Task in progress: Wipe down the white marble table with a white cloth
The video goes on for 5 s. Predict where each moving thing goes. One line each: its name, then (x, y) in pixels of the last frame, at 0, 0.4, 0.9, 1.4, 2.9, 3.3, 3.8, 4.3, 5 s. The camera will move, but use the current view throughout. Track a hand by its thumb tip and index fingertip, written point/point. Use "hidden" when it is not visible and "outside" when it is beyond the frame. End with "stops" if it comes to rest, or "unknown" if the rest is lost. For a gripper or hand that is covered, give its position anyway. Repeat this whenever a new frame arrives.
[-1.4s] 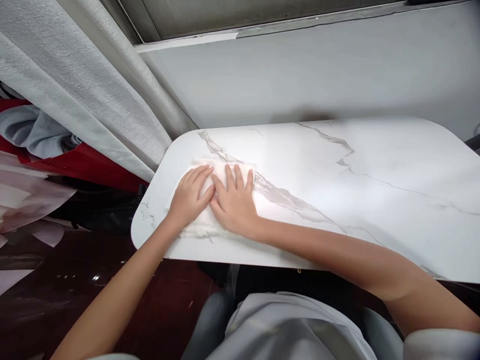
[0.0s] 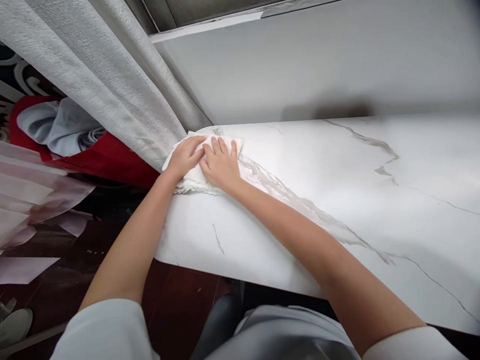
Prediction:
white cloth: (204, 163) (217, 142) (218, 139) (207, 145) (225, 226) (234, 169) (251, 141) (273, 141) (278, 213)
left hand: (203, 148)/(208, 140) (216, 128)/(219, 121) (216, 125)/(220, 118) (203, 132)/(206, 124) (225, 207)/(226, 187) (232, 153)/(235, 144) (250, 126)/(252, 121) (272, 128)/(272, 121) (278, 197)/(276, 177)
right hand: (203, 158)/(204, 148) (219, 137)/(218, 127) (217, 135)/(218, 123) (199, 147)/(205, 130) (225, 232)/(224, 199) (238, 161)/(235, 148) (256, 132)/(252, 125) (279, 134)/(274, 124) (285, 208)/(278, 181)

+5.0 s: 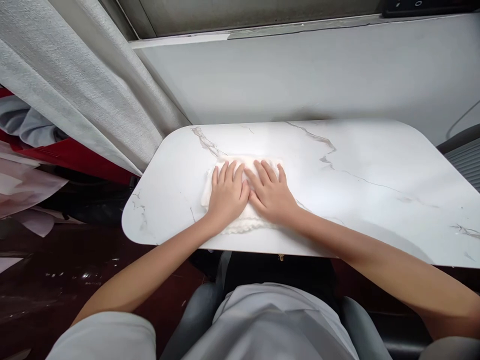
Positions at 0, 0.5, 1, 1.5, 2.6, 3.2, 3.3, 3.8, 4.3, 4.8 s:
white cloth: (245, 195) (276, 213) (273, 167) (273, 138) (306, 188) (348, 234) (355, 233) (330, 169) (316, 140) (355, 143)
left hand: (244, 181)/(244, 166) (282, 199)/(280, 177) (271, 147)/(272, 142) (265, 122)/(267, 119) (306, 169)/(295, 166) (351, 219)/(334, 195) (359, 218)/(343, 194) (330, 146)/(321, 142) (314, 119)/(309, 118) (358, 124)/(348, 120)
right hand: (250, 189)/(245, 169) (283, 210)/(274, 184) (274, 158)/(272, 146) (279, 124)/(273, 121) (311, 170)/(307, 155) (356, 223)/(343, 191) (365, 221)/(352, 190) (335, 150)/(329, 138) (324, 122)/(317, 115) (364, 120)/(358, 117)

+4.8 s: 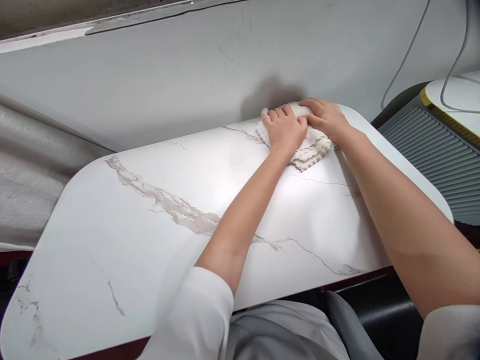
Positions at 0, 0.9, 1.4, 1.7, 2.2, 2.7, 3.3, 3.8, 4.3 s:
white cloth: (300, 137) (351, 219) (405, 243) (411, 233) (365, 164) (339, 133) (342, 136) (391, 200) (384, 232)
left hand: (296, 117)/(288, 113) (360, 208)/(349, 177) (434, 242)/(417, 200) (439, 224)/(421, 188) (373, 146)/(368, 137) (351, 109)/(342, 110) (345, 120)/(331, 112) (399, 183)/(378, 157) (384, 223)/(367, 188)
right hand: (301, 112)/(296, 107) (358, 197)/(342, 172) (428, 220)/(397, 189) (429, 203)/(401, 178) (371, 135)/(360, 123) (343, 103)/(338, 103) (349, 110)/(348, 104) unknown

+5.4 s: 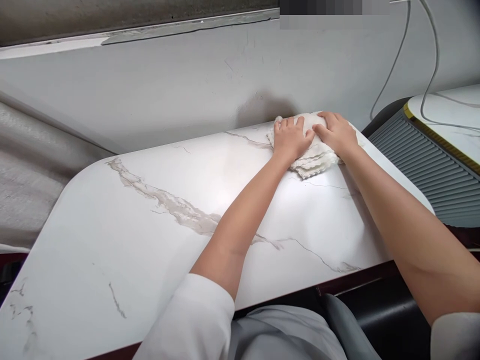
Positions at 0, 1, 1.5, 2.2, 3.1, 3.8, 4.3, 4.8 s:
white cloth: (311, 145) (284, 141) (293, 176) (304, 253) (250, 167) (240, 148) (219, 155) (228, 195)
left hand: (308, 129)/(302, 122) (281, 125)/(275, 119) (293, 161)/(281, 144) (303, 241)/(290, 205) (242, 150)/(239, 139) (231, 132)/(229, 125) (208, 140)/(206, 131) (217, 180)/(212, 163)
right hand: (316, 126)/(315, 117) (286, 121)/(285, 114) (296, 155)/(295, 143) (307, 231)/(305, 199) (249, 148)/(248, 138) (240, 128)/(241, 125) (217, 136)/(219, 133) (224, 176)/(226, 158)

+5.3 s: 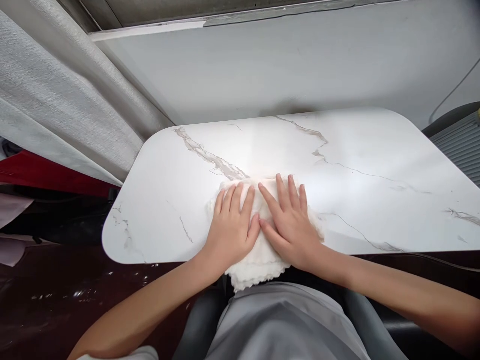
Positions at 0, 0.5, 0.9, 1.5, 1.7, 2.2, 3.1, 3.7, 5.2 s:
white cloth: (259, 230) (227, 205) (231, 158) (231, 137) (227, 136) (212, 139) (180, 217) (162, 207) (174, 143)
left hand: (255, 215)/(256, 189) (215, 188)/(215, 174) (222, 141)/(223, 140) (222, 119)/(224, 116) (218, 117)/(220, 115) (204, 124)/(206, 119) (170, 200)/(179, 185) (156, 186)/(166, 174) (166, 127)/(172, 123)
right hand: (260, 220)/(255, 186) (233, 187)/(237, 151) (240, 143)/(240, 130) (236, 119)/(241, 115) (230, 116)/(236, 114) (211, 123)/(221, 116) (172, 236)/(169, 200) (152, 210)/(158, 177) (170, 137)/(181, 123)

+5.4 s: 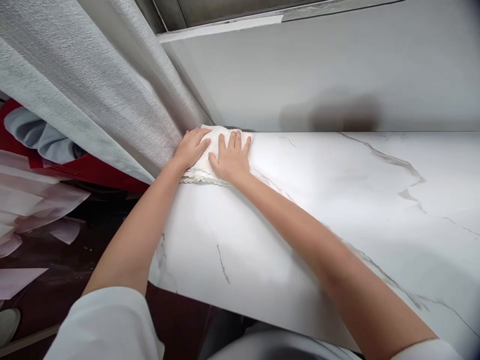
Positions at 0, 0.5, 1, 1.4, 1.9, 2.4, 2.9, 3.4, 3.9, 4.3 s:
white cloth: (211, 156) (194, 206) (183, 256) (193, 230) (212, 168) (240, 145) (252, 153) (251, 208) (275, 271) (302, 245)
left hand: (208, 140)/(214, 133) (189, 187)/(195, 168) (174, 234)/(184, 210) (186, 209)/(194, 191) (207, 153)/(214, 144) (235, 128)/(241, 122) (249, 137)/(255, 129) (245, 192)/(248, 174) (274, 252)/(274, 218) (304, 227)/(306, 202)
right hand: (211, 153)/(222, 135) (189, 210)/(199, 181) (168, 278)/(180, 231) (186, 225)/(189, 196) (212, 159)/(213, 146) (243, 133)/(243, 125) (254, 147)/(257, 133) (252, 205)/(252, 181) (281, 274)/(274, 232) (309, 237)/(298, 206)

